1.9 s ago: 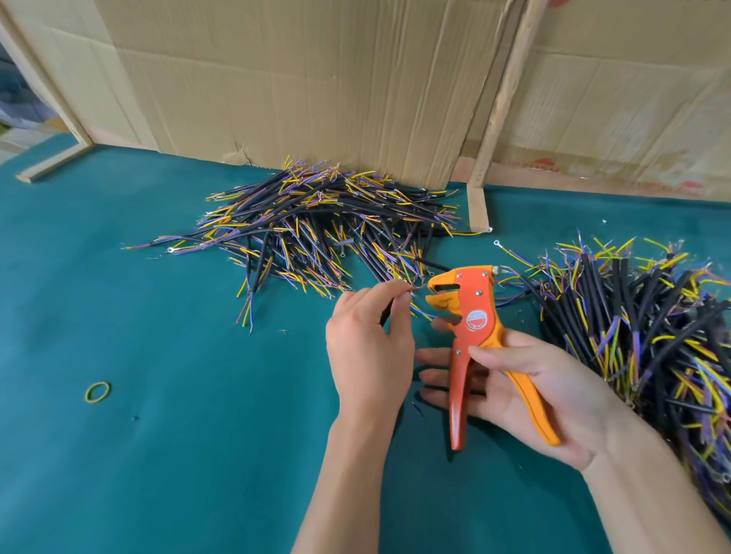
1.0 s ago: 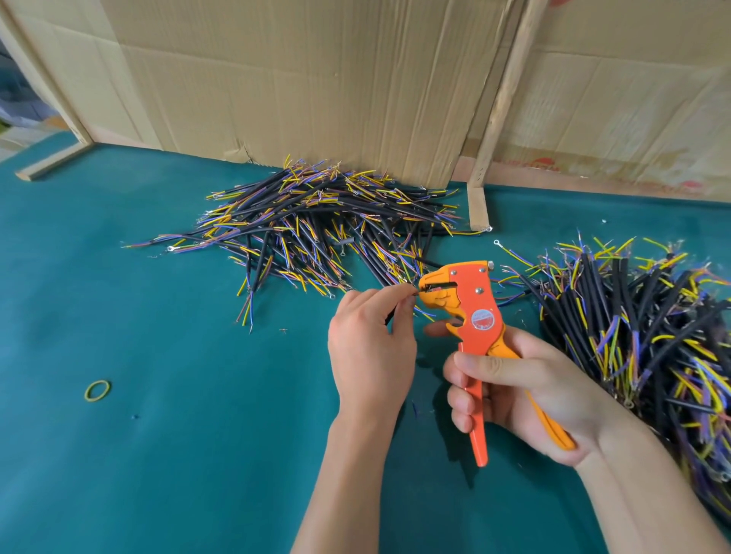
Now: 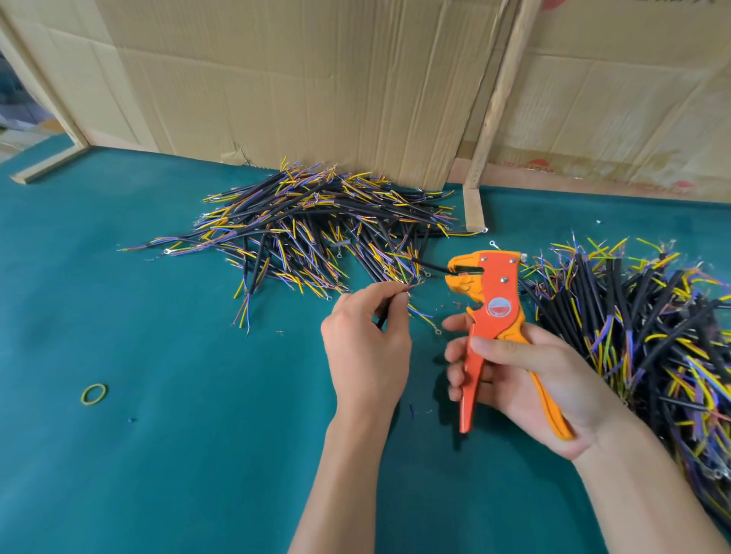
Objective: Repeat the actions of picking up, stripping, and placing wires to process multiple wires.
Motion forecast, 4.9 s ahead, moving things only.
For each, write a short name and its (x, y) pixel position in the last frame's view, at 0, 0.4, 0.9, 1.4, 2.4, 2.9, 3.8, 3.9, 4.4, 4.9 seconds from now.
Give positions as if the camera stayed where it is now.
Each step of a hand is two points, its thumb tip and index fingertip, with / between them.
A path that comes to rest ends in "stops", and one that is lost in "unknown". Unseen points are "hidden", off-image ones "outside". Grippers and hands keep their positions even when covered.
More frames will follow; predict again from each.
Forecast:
orange and red wire stripper: (498, 315) (501, 303) (498, 307) (489, 309) (476, 331) (476, 331) (475, 329) (483, 317) (497, 313) (518, 299)
black cable with coloured leads: (384, 313) (398, 317) (400, 308) (390, 318) (382, 313) (381, 314) (381, 315) (385, 316) (384, 321) (436, 318)
left hand: (401, 292)/(413, 289) (421, 310)/(431, 309) (414, 304)/(418, 304) (414, 290)/(406, 305) (392, 290)/(394, 296) (397, 289)/(398, 294) (392, 296)/(398, 293) (397, 301)/(408, 295) (402, 298)/(413, 267) (438, 326)/(459, 285)
right hand: (467, 350)/(440, 333) (464, 335)/(439, 301) (462, 343)/(431, 300) (452, 346)/(422, 306) (455, 382)/(423, 354) (450, 387)/(420, 361) (436, 360)/(442, 364) (443, 345)/(457, 354) (466, 348)/(438, 327) (480, 331)/(456, 297)

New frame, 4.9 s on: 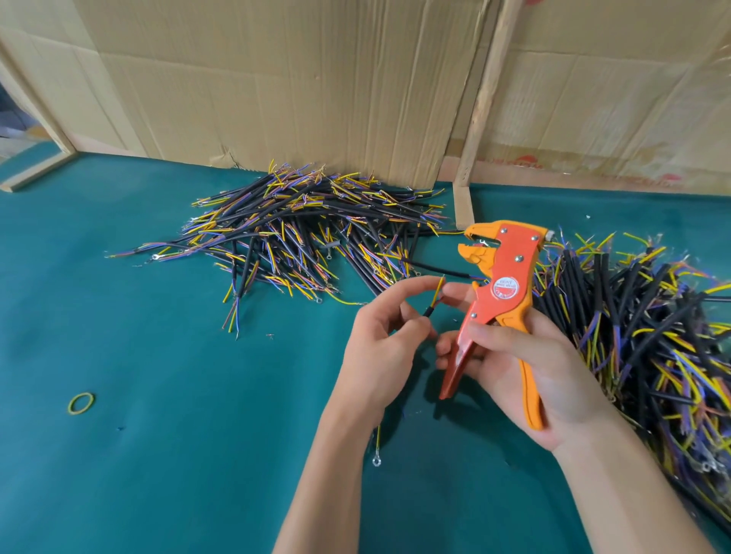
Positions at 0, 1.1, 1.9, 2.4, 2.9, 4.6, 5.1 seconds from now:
orange and red wire stripper: (504, 297) (499, 301) (495, 304) (473, 328) (471, 331) (467, 325) (478, 315)
black cable with coloured leads: (425, 318) (429, 375) (388, 387) (378, 316) (376, 319) (372, 316) (421, 318)
left hand: (427, 326)/(446, 284) (419, 318)/(443, 314) (397, 298)/(405, 299) (395, 302)/(405, 302) (393, 301)/(403, 301) (389, 303)/(390, 293) (429, 287)/(438, 275)
right hand: (467, 331)/(443, 297) (464, 336)/(432, 298) (468, 333)/(434, 305) (452, 378)/(420, 358) (439, 373)/(420, 363) (423, 352)/(437, 360) (443, 339)/(421, 329)

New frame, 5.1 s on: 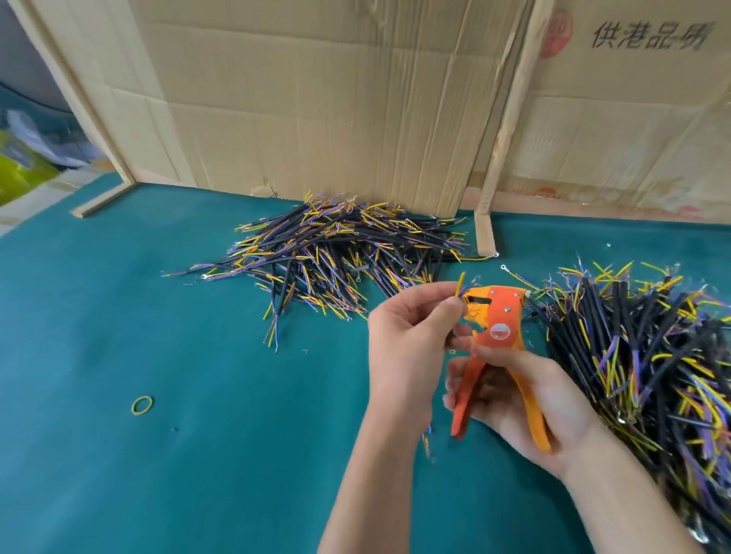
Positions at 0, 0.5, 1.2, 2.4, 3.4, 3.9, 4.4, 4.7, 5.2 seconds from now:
orange and red wire stripper: (499, 336) (504, 336) (576, 322) (565, 319) (548, 324) (510, 330) (514, 323) stops
black cable with coloured leads: hidden hidden hidden (449, 352) (462, 314) (450, 330) (445, 345) (442, 344) (436, 348)
left hand: (454, 309)/(461, 298) (411, 257)/(410, 258) (302, 279)/(302, 294) (392, 420)/(398, 422) (453, 318)/(462, 327) (451, 318)/(458, 322) (450, 324)/(454, 311) (449, 320)/(458, 306) (438, 316)/(446, 313)
right hand: (466, 357)/(445, 348) (477, 355)/(452, 344) (531, 333)/(527, 312) (533, 337)/(489, 301) (538, 344)/(467, 298) (478, 353)/(457, 308) (487, 346)/(459, 306) (486, 342)/(458, 307) (483, 341)/(453, 312)

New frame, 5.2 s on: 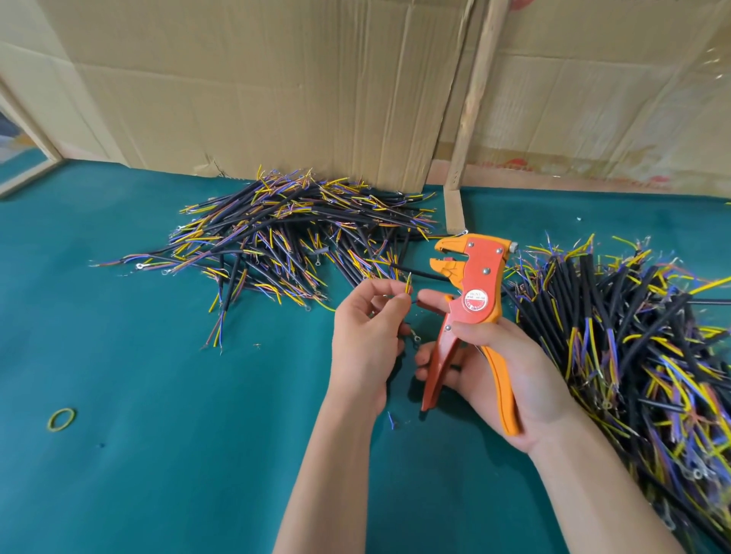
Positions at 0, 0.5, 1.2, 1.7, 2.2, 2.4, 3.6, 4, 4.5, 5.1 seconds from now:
orange and red wire stripper: (475, 307) (475, 308) (473, 309) (473, 310) (475, 311) (471, 321) (462, 335) stops
black cable with coloured leads: (400, 337) (409, 328) (408, 325) (384, 313) (366, 307) (355, 303) (366, 308) stops
left hand: (402, 301)/(409, 298) (409, 302)/(419, 289) (404, 305)/(420, 292) (411, 300)/(400, 303) (393, 292)/(380, 296) (383, 284)/(367, 289) (393, 296)/(381, 297) (395, 294)/(382, 298) (388, 303)/(385, 301) (383, 303)/(383, 303)
right hand: (447, 329)/(416, 297) (447, 330)/(418, 294) (445, 331)/(417, 296) (445, 332)/(416, 296) (451, 334)/(416, 303) (445, 354)/(414, 327) (429, 351)/(400, 357) (429, 351)/(401, 357) (426, 352)/(400, 360) (415, 357)/(398, 360)

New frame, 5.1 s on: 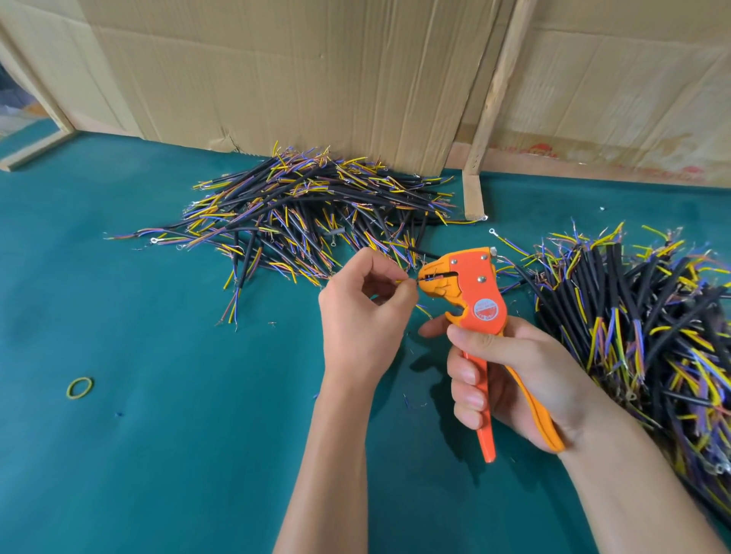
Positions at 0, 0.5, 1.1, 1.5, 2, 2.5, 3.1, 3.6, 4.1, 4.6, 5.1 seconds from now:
orange and red wire stripper: (485, 318) (509, 304) (488, 314) (482, 322) (485, 323) (487, 324) (484, 324) (486, 325) (488, 323) (492, 315) (491, 314)
black cable with coloured leads: (383, 294) (375, 283) (384, 288) (386, 292) (388, 297) (388, 299) (388, 300) (389, 302) (384, 304) (393, 296) (481, 236)
left hand: (404, 285)/(404, 285) (398, 279)/(396, 272) (413, 273)/(410, 278) (411, 288)/(422, 284) (412, 297)/(420, 288) (414, 294)/(422, 291) (413, 296)/(420, 291) (415, 299)/(420, 292) (415, 294)/(408, 289) (415, 291)/(421, 288) (480, 241)/(504, 235)
right hand: (438, 340)/(418, 343) (472, 328)/(444, 312) (456, 342)/(427, 325) (451, 350)/(419, 337) (459, 358)/(423, 341) (459, 355)/(423, 342) (455, 354)/(423, 344) (455, 354)/(424, 346) (450, 344)/(425, 342) (448, 329)/(421, 332) unknown

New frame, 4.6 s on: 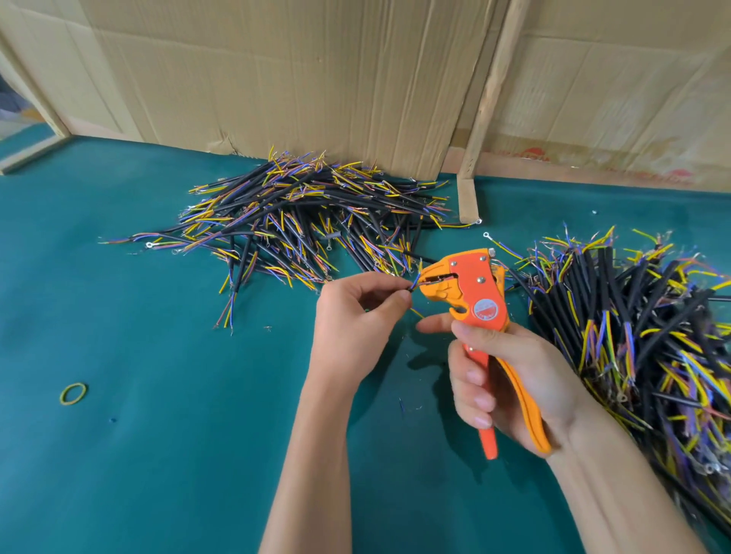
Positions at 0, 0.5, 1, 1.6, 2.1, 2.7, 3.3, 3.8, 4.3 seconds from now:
orange and red wire stripper: (485, 318) (485, 317) (484, 317) (477, 316) (479, 323) (519, 313) (555, 304) (563, 296) (540, 295)
black cable with coloured leads: (388, 299) (474, 240) hidden hidden hidden hidden hidden hidden hidden
black cable with coloured leads: hidden hidden hidden (322, 260) (414, 299) (418, 295) (461, 318) (472, 340) (446, 308)
left hand: (410, 295)/(416, 291) (473, 245)/(497, 239) (353, 225)/(342, 225) (335, 273)/(329, 301) (415, 376)/(395, 400) (394, 373)/(383, 399) (422, 394)/(408, 414) (421, 357)/(442, 362) (452, 305)/(462, 303)

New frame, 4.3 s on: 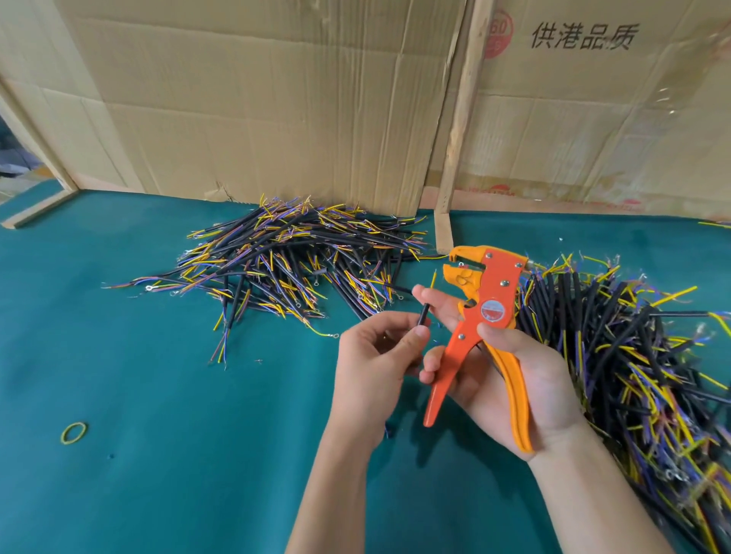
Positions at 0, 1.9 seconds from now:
orange and red wire stripper: (491, 318) (453, 325)
black cable with coloured leads: (416, 334) (381, 375)
left hand: (424, 330)/(431, 329) (391, 322)/(398, 319)
right hand: (480, 326)/(418, 298) (432, 339)/(402, 315)

